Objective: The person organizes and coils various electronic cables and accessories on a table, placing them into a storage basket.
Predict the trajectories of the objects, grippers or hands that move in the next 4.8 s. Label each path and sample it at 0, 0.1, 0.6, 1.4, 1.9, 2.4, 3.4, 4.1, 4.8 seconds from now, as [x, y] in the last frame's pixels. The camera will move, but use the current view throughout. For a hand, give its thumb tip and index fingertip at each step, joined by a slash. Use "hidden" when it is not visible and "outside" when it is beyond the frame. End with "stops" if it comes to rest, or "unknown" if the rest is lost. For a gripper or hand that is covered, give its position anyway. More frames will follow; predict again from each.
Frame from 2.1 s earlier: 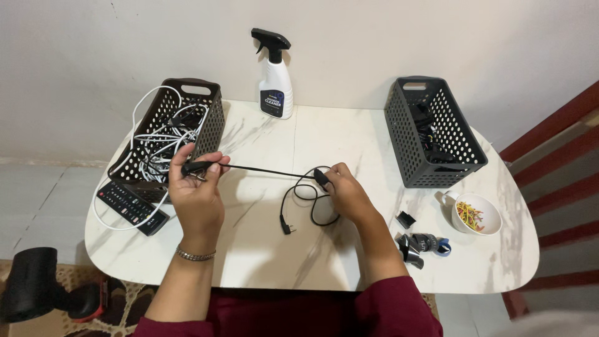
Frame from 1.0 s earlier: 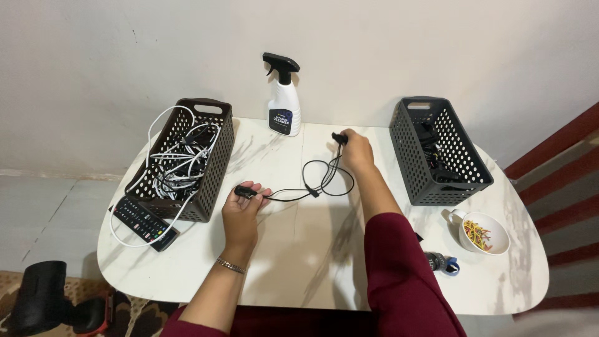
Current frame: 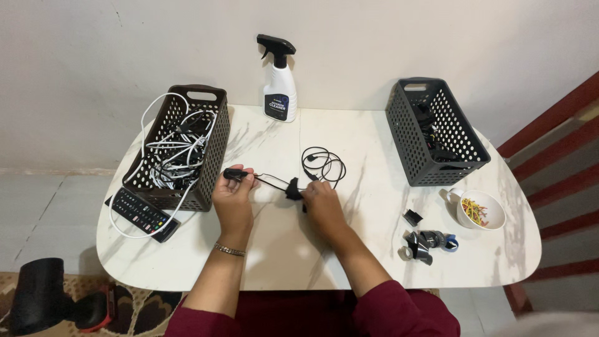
black earpiece cable: [304, 170] [304, 169] [315, 172] [322, 184] [322, 185] [321, 181] [319, 190] stops
black cleaning cloth: [294, 190] [307, 188] [327, 232] stops
left hand: [251, 175]/[243, 168] [247, 173]/[240, 166] [284, 191]/[284, 175] [296, 203]/[297, 199] [303, 191]/[308, 192] [316, 212]/[319, 216] [311, 216]/[312, 212] [316, 214]/[319, 203] [305, 207]/[311, 207]
right hand: [306, 200]/[303, 195] [321, 195]/[314, 185] [319, 208]/[315, 182] [336, 197]/[334, 192] [313, 218]/[314, 228] [322, 198]/[314, 196] [334, 199]/[326, 200] [327, 198]/[318, 197] [323, 207]/[313, 205]

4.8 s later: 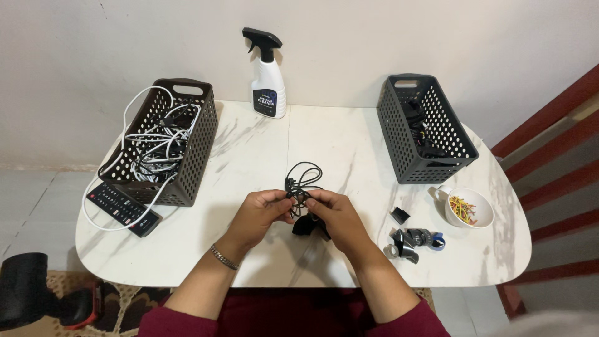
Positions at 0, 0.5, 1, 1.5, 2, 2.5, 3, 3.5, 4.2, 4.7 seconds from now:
black earpiece cable: [300, 187] [302, 190] [294, 181] [298, 181] [309, 187] [306, 197] [304, 200] [298, 202] [310, 203] [307, 192]
left hand: [290, 201]/[296, 202] [296, 210]/[302, 210] [280, 192]/[286, 192] [284, 196]/[288, 195] [288, 201]/[292, 200] [290, 207]/[291, 210] [290, 209]/[295, 210] [288, 210]/[291, 207] [293, 205]/[301, 201] [292, 200]/[307, 200]
right hand: [307, 202]/[298, 200] [307, 198]/[299, 199] [296, 211]/[292, 219] [295, 197]/[284, 210] [320, 187]/[315, 184] [307, 194]/[302, 193] [305, 197]/[297, 193] [301, 204]/[297, 206] [317, 199]/[312, 199] [318, 186]/[312, 184]

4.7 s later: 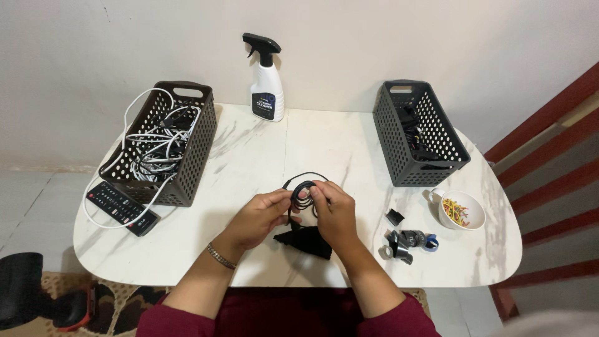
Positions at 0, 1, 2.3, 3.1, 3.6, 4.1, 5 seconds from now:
black earpiece cable: [302, 193] [297, 193] [279, 181] [294, 190] [297, 203] stops
left hand: [288, 200]/[303, 200] [287, 196]/[295, 196] [263, 184]/[272, 184] [282, 194]/[287, 199] [286, 205]/[285, 211] [289, 215]/[285, 218] [296, 211]/[287, 203]
right hand: [313, 187]/[307, 185] [305, 190]/[295, 190] [285, 201]/[275, 194] [316, 183]/[312, 180] [307, 206]/[302, 201] [297, 216]/[295, 211] [308, 204]/[301, 192]

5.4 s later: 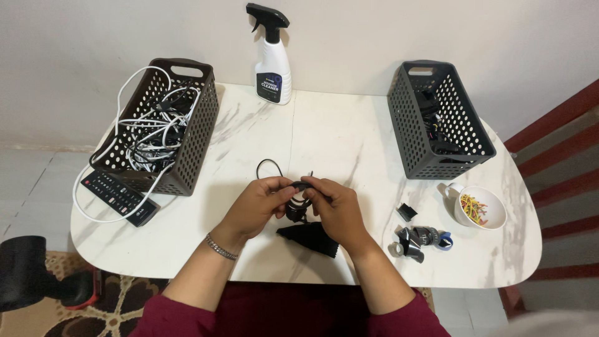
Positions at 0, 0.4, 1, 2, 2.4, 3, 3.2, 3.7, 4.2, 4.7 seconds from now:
black earpiece cable: [296, 199] [296, 197] [278, 174] [291, 180] [302, 196] [295, 210] [295, 210] [297, 202] [298, 204] [274, 169]
left hand: [292, 190]/[298, 193] [285, 183]/[295, 195] [259, 167]/[270, 174] [270, 174]/[282, 182] [292, 193]/[295, 207] [294, 204]/[296, 211] [294, 203]/[296, 210] [294, 200]/[296, 176] [294, 203]/[300, 202] [267, 168]/[275, 173]
right hand: [307, 191]/[302, 179] [306, 188]/[299, 176] [278, 216]/[269, 201] [325, 177]/[321, 172] [315, 188]/[305, 178] [302, 209]/[293, 200] [299, 208]/[291, 200] [304, 199]/[295, 189] [305, 196]/[297, 186] [287, 221]/[279, 222]

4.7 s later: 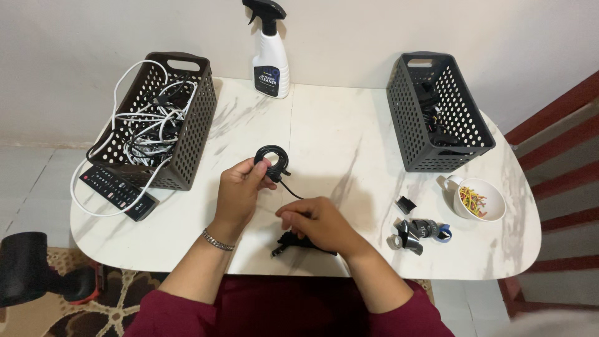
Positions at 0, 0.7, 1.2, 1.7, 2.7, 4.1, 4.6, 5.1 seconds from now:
black earpiece cable: [273, 164] [282, 171] [294, 182] [290, 194] [296, 190] [286, 173] [299, 189] [293, 195]
left hand: [266, 163]/[275, 168] [273, 169]/[283, 175] [287, 182]/[292, 187] [285, 189]/[289, 196] [291, 189]/[288, 176] [275, 173]/[285, 178] [290, 186]/[294, 192] [286, 191]/[289, 193]
right hand: [286, 216]/[279, 216] [311, 178]/[304, 172] [312, 174]/[306, 173] [305, 182]/[294, 177] [305, 186]/[298, 175] [302, 180]/[299, 185] [315, 173]/[311, 167] [306, 190]/[300, 178]

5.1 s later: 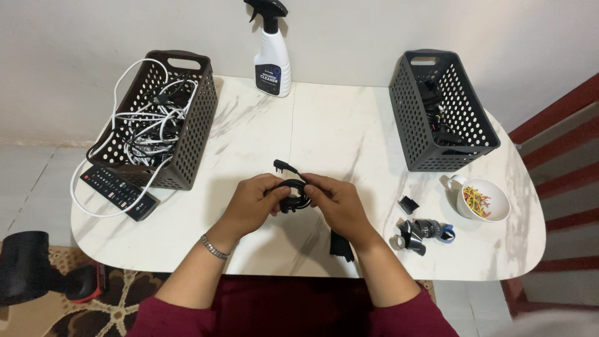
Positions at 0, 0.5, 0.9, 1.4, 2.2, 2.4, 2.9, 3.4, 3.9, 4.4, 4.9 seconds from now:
black earpiece cable: [294, 194] [296, 193] [303, 199] [304, 197] [321, 192] [326, 189] [328, 187] [313, 182] [301, 188] [289, 188] [293, 190]
yellow twist tie: hidden hidden hidden hidden hidden hidden hidden [459, 176] [329, 163] [295, 171] [292, 182]
left hand: [287, 190]/[291, 192] [290, 190]/[293, 188] [297, 193]/[302, 172] [299, 191]/[305, 180] [316, 185]/[320, 177] [320, 182]/[323, 172] [322, 179]/[325, 169] [308, 175]/[311, 165] [295, 180]/[301, 171] [285, 179]/[292, 172] [287, 179]/[291, 170]
right hand: [308, 188]/[302, 177] [305, 191]/[299, 178] [307, 194]/[300, 183] [309, 191]/[311, 186] [327, 188]/[331, 179] [392, 172]/[390, 168] [447, 184]/[445, 183] [453, 175]/[456, 174] [337, 156]/[336, 154] [301, 168]/[297, 166] [298, 183]/[294, 173]

